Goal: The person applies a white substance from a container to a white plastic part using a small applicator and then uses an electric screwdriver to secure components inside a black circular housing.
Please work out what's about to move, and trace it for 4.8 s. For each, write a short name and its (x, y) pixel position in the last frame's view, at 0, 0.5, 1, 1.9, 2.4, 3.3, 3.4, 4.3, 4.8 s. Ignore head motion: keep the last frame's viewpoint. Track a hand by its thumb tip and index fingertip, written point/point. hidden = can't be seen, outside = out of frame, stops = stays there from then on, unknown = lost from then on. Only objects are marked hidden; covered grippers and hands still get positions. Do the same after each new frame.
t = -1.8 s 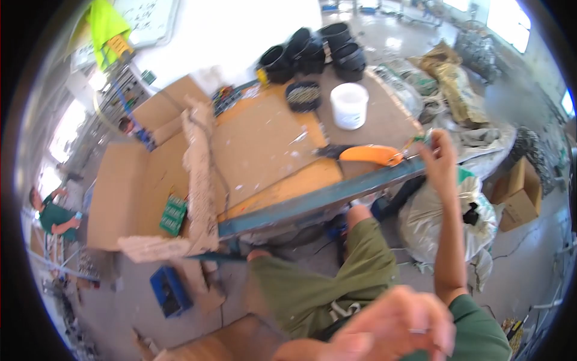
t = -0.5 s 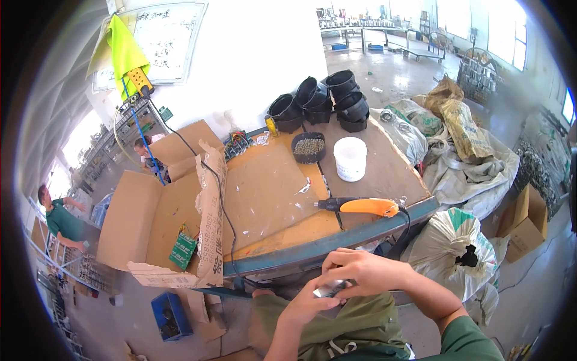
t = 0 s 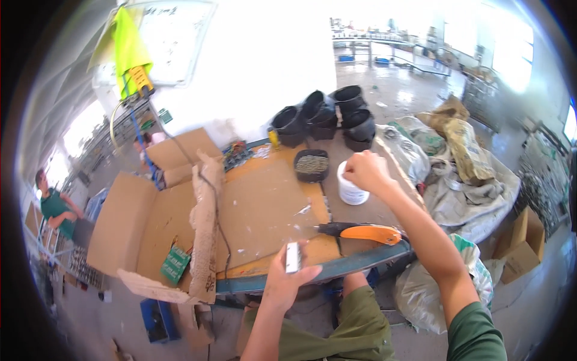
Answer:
green circuit board with metal heat sink and colored wires: (292, 257) (330, 190) (342, 191) (345, 187) (338, 188) (335, 196) (334, 195) (345, 188) (343, 189)
pink plastic applicator spoon: hidden hidden hidden (362, 171) (371, 157) (364, 164) (363, 165) (370, 160) (358, 168)
left hand: (321, 269)/(308, 244) (353, 198)/(326, 181) (361, 200)/(335, 181) (362, 195)/(337, 176) (359, 197)/(335, 178) (355, 205)/(330, 184) (356, 203)/(330, 183) (365, 194)/(339, 178) (364, 195)/(339, 179)
right hand: (349, 175)/(353, 174) (368, 164)/(371, 162) (367, 166)/(369, 164) (367, 166)/(365, 166) (381, 149)/(381, 150) (378, 162)/(374, 161) (376, 163)/(373, 162) (378, 159)/(374, 160) (370, 162)/(365, 160)

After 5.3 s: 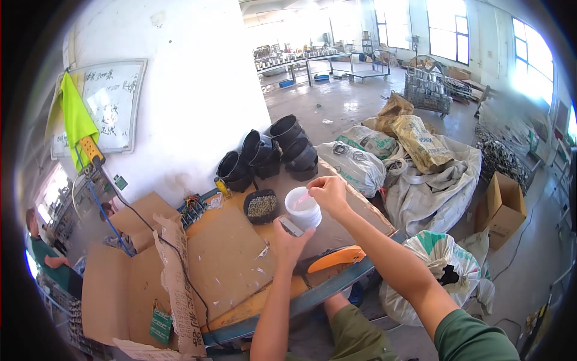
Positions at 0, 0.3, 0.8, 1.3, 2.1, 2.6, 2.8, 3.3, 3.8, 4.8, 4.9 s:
green circuit board with metal heat sink and colored wires: (290, 227) (294, 227) (276, 300) (264, 331) (273, 343) (280, 354) (279, 352) (276, 347) (278, 350) (277, 347) (273, 345)
pink plastic applicator spoon: (304, 198) (309, 195) (318, 256) (296, 308) (300, 333) (303, 324) (301, 323) (303, 338) (301, 325) (300, 338) (301, 346)
left hand: (314, 229)/(289, 217) (315, 229)/(291, 217) (307, 306)/(280, 283) (298, 341)/(261, 310) (301, 356)/(269, 320) outside/(280, 337) outside/(279, 336) (302, 360)/(274, 331) outside/(277, 334) (301, 356)/(275, 333) (298, 354)/(272, 333)
right hand: (313, 190)/(310, 187) (323, 191)/(322, 188) (343, 257)/(340, 257) (326, 307)/(323, 307) (320, 319)/(319, 318) (323, 307)/(322, 306) (323, 308)/(322, 308) (325, 326)/(325, 326) (326, 316)/(325, 316) (323, 329)/(323, 330) (324, 335)/(323, 335)

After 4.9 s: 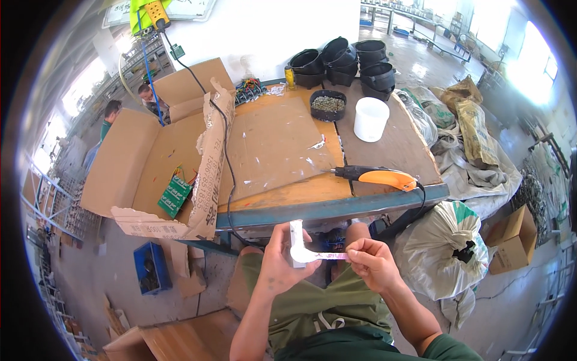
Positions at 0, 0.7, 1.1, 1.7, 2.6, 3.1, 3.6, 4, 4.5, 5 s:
green circuit board with metal heat sink and colored wires: (297, 243) (306, 244) (302, 238) (292, 241) (278, 277) (319, 264) (304, 269) (283, 268) (261, 275) (258, 276)
pink plastic applicator spoon: (322, 255) (330, 238) (332, 257) (399, 141) (370, 101) stops
black circular housing: hidden hidden hidden hidden (465, 252) (466, 251) (466, 250) (467, 250) (332, 220) (299, 189)
left hand: (318, 262)/(302, 228) (323, 263)/(308, 227) (323, 258)/(306, 222) (318, 255)/(295, 230) (301, 285)/(282, 265) (336, 280)/(323, 257) (322, 282)/(312, 265) (302, 279)/(296, 263) (277, 287)/(271, 259) (276, 288)/(269, 261)
right hand: (352, 249)/(351, 250) (360, 239)/(358, 240) (363, 253)/(361, 253) (428, 154)/(424, 152) (472, 251)/(470, 251) (463, 251)/(469, 244) (467, 258)/(475, 250) (464, 258)/(480, 247) (343, 210)/(339, 198) (298, 172)/(290, 170)

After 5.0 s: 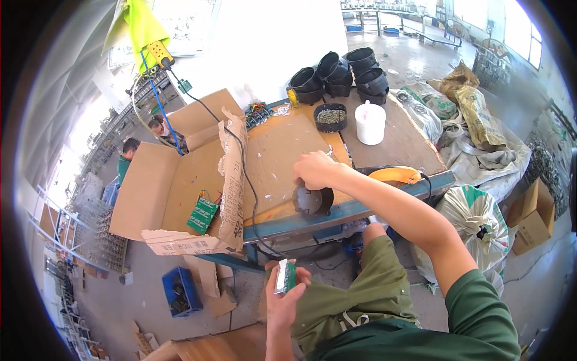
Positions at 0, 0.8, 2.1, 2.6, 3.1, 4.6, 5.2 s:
green circuit board with metal heat sink and colored wires: (285, 276) (345, 283) (315, 193) (317, 197) (316, 195) hidden (309, 194)
small metal screw: hidden hidden hidden hidden hidden (346, 179) (345, 208)
left hand: (301, 285)/(293, 262) (350, 323)/(378, 266) (330, 207)/(276, 188) (278, 210)/(276, 198) (265, 205)/(273, 199) (335, 174)/(342, 179) (337, 212)/(339, 207)
right hand: (310, 182)/(303, 182) (351, 259)/(346, 271) (328, 195)/(320, 186) (325, 193)/(315, 187) (322, 192)/(310, 182) (344, 186)/(344, 181) (347, 212)/(347, 205)

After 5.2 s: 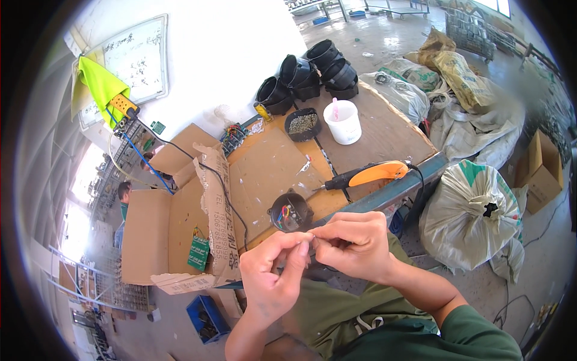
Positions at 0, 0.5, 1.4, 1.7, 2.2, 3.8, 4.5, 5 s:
orange and black electric screwdriver: (369, 175) (369, 175) (369, 175) (369, 175) (369, 175) (415, 172) (429, 220) (411, 235)
small metal screw: (313, 236) (332, 218) (308, 248) hidden hidden hidden hidden hidden
left hand: (304, 244)/(307, 237) (309, 265)/(310, 256) (317, 256)/(308, 243) (262, 190)/(258, 172) (257, 184)/(260, 173) (270, 175)/(279, 173) (337, 271)/(343, 274) (343, 266)/(349, 261)
right hand: (317, 240)/(315, 233) (335, 223)/(331, 226) (317, 246)/(329, 254) (338, 222)/(350, 237) (364, 212)/(369, 223) (390, 206)/(405, 196) (409, 224)/(412, 187) (403, 235)/(399, 202)

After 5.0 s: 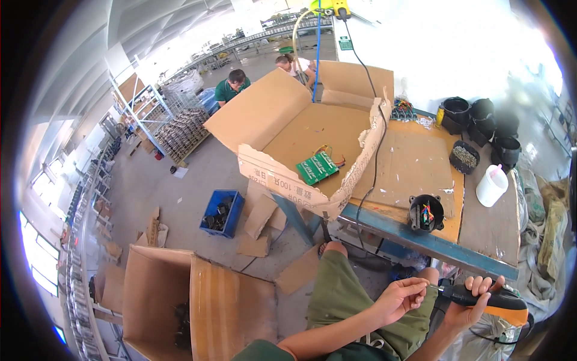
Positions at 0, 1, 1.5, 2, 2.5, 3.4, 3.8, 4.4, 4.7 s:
green circuit board with metal heat sink and colored wires: (426, 216) (426, 216) (426, 216) (437, 214) (435, 219) (442, 216) stops
black circular housing: (426, 213) (426, 213) (426, 213) (436, 214) (435, 216) stops
orange and black electric screwdriver: (485, 301) (492, 294) (498, 272) (509, 249) (506, 245) (495, 216) (492, 212) (489, 214) (489, 209)
small metal screw: hidden (439, 260) (444, 246) (457, 231) (451, 229) hidden hidden hidden hidden
left hand: (421, 283)/(427, 283) (410, 231)/(400, 204) (433, 243)/(413, 212) (428, 214)/(440, 202) (430, 220)/(438, 210) (436, 216)/(438, 209) stops
right hand: (488, 295)/(501, 273) (506, 299)/(508, 274) (511, 274)/(507, 258) (522, 251)/(517, 236) (521, 247)/(514, 235) (467, 208)/(487, 199) (464, 201)/(483, 193) (450, 203)/(466, 193) (452, 199)/(468, 189)

